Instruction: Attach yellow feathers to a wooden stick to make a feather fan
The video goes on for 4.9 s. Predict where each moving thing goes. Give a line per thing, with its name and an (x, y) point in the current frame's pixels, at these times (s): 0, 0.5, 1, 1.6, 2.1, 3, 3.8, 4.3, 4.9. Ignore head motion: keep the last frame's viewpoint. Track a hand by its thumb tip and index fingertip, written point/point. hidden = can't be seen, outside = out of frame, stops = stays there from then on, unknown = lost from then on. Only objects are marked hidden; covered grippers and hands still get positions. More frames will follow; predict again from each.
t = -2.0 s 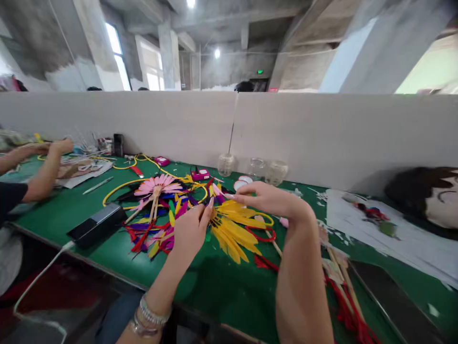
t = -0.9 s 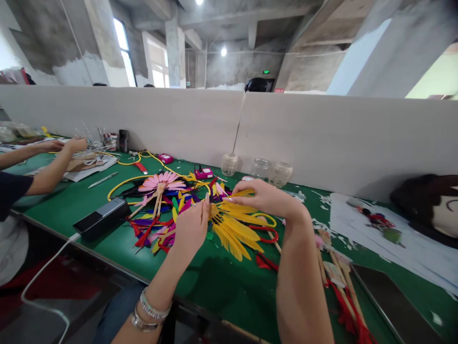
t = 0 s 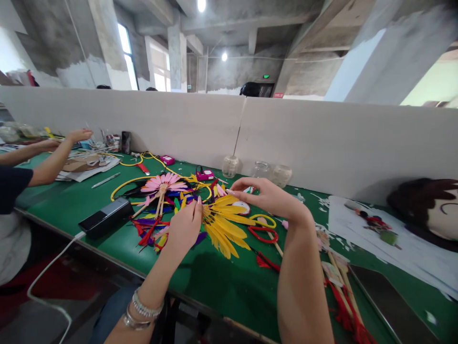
yellow feather fan with wooden handle: (223, 223) (222, 220) (224, 219) (224, 223) (224, 222) (224, 224) (227, 226) (227, 221) (205, 212)
right hand: (233, 194)/(229, 194) (233, 194)/(231, 198) (226, 199)/(225, 199) (214, 199)/(214, 210) (213, 199)/(216, 210) (212, 200)/(216, 210) (219, 201)/(218, 207) (240, 197)/(232, 193) (278, 189)/(264, 188)

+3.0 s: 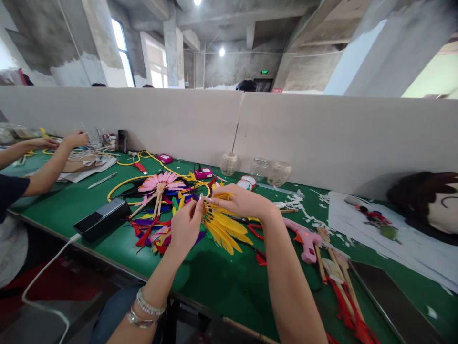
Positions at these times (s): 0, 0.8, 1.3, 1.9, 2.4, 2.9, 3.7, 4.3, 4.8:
yellow feather fan with wooden handle: (223, 223) (226, 224) (225, 220) (203, 211) (187, 205) (183, 204) (187, 204) (184, 206) (186, 211)
right hand: (210, 199)/(214, 208) (216, 200)/(216, 205) (238, 195)/(230, 191) (277, 186)/(263, 185) (280, 187)/(266, 184) (287, 188)/(278, 188) (291, 206)/(294, 213) (298, 195)/(298, 200) (203, 239)/(207, 220)

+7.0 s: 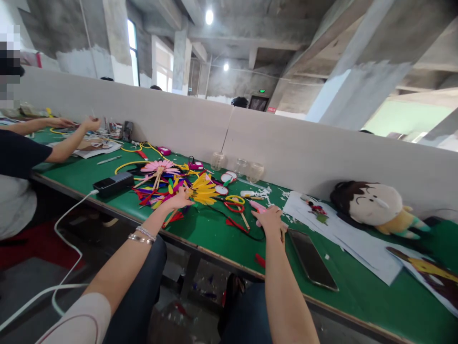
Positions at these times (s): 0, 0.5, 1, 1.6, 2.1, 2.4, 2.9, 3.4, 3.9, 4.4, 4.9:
yellow feather fan with wooden handle: (200, 191) (208, 198) (206, 201) (209, 197) (209, 202) stops
pink hot glue gun: (259, 209) (265, 201) (273, 190) (237, 186) (224, 189) (224, 189) (222, 190) stops
left hand: (195, 203)/(189, 191) (197, 203)/(196, 198) (194, 200)/(196, 190) (197, 198)/(197, 194) (199, 199)/(195, 197) (198, 200)/(191, 201) stops

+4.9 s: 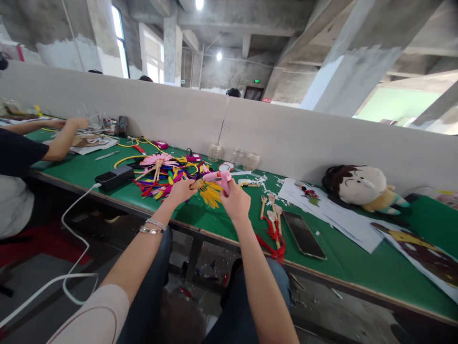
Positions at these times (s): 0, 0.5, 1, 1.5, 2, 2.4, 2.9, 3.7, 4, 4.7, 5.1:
yellow feather fan with wooden handle: (208, 192) (208, 193) (208, 192) (207, 193) (209, 193) (210, 194) (212, 183) (186, 174) (189, 174) (218, 175) (241, 177)
pink hot glue gun: (220, 179) (220, 179) (219, 178) (220, 178) (221, 178) (225, 177) (279, 192) (260, 199) stops
left hand: (195, 190)/(192, 190) (195, 190)/(192, 189) (195, 190)/(192, 190) (195, 189)/(192, 190) (195, 190)/(192, 190) (196, 191)/(193, 191) (200, 188)/(197, 191) (200, 180)/(201, 194) (201, 179)/(201, 191) (212, 204)/(206, 193) (189, 183)/(185, 173)
right hand: (224, 190)/(227, 179) (223, 192)/(225, 179) (224, 191)/(226, 179) (225, 190)/(226, 176) (225, 191)/(226, 178) (228, 189)/(230, 181) (263, 189)/(266, 190) (225, 191)/(224, 188) (187, 217)/(190, 214) (199, 208)/(203, 216) (210, 196)/(212, 203)

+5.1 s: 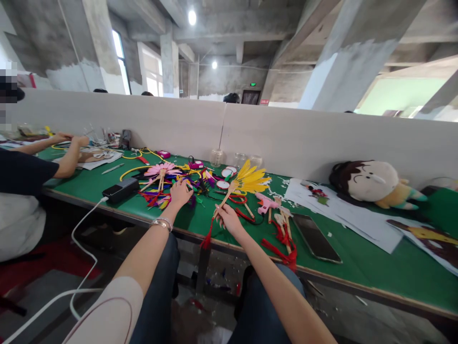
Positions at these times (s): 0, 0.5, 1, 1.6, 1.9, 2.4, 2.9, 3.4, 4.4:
yellow feather fan with wooden handle: (244, 183) (239, 181) (240, 181) (241, 180) (235, 180) (238, 179) stops
left hand: (193, 191)/(188, 182) (184, 183)/(180, 184) (170, 179)/(171, 177) (192, 184)/(190, 179) (194, 188)/(190, 183) (186, 182)/(187, 182) (186, 186)/(183, 179) (189, 184)/(188, 184) (187, 175)/(188, 173)
right hand: (214, 203)/(217, 211) (208, 208)/(211, 214) (209, 207)/(211, 214) (210, 207)/(212, 214) (206, 211)/(208, 218) (209, 209)/(210, 216) stops

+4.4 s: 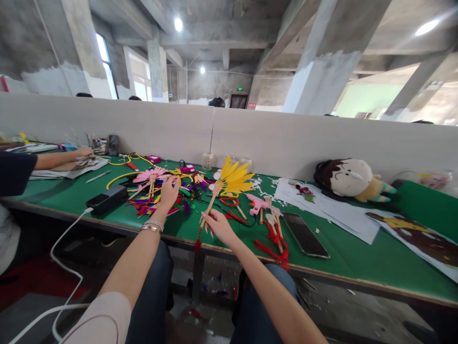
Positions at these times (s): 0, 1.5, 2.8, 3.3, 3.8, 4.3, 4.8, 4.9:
yellow feather fan with wooden handle: (230, 181) (238, 190) (214, 175) (202, 178) (197, 180) stops
single yellow feather: (174, 182) (178, 181) (177, 174) stops
left hand: (178, 179)/(179, 177) (178, 178)/(186, 183) (184, 177)/(179, 181) stops
right hand: (202, 213)/(204, 219) (208, 208)/(205, 213) (206, 210)/(208, 219) (200, 217)/(206, 225) (198, 218)/(205, 228) stops

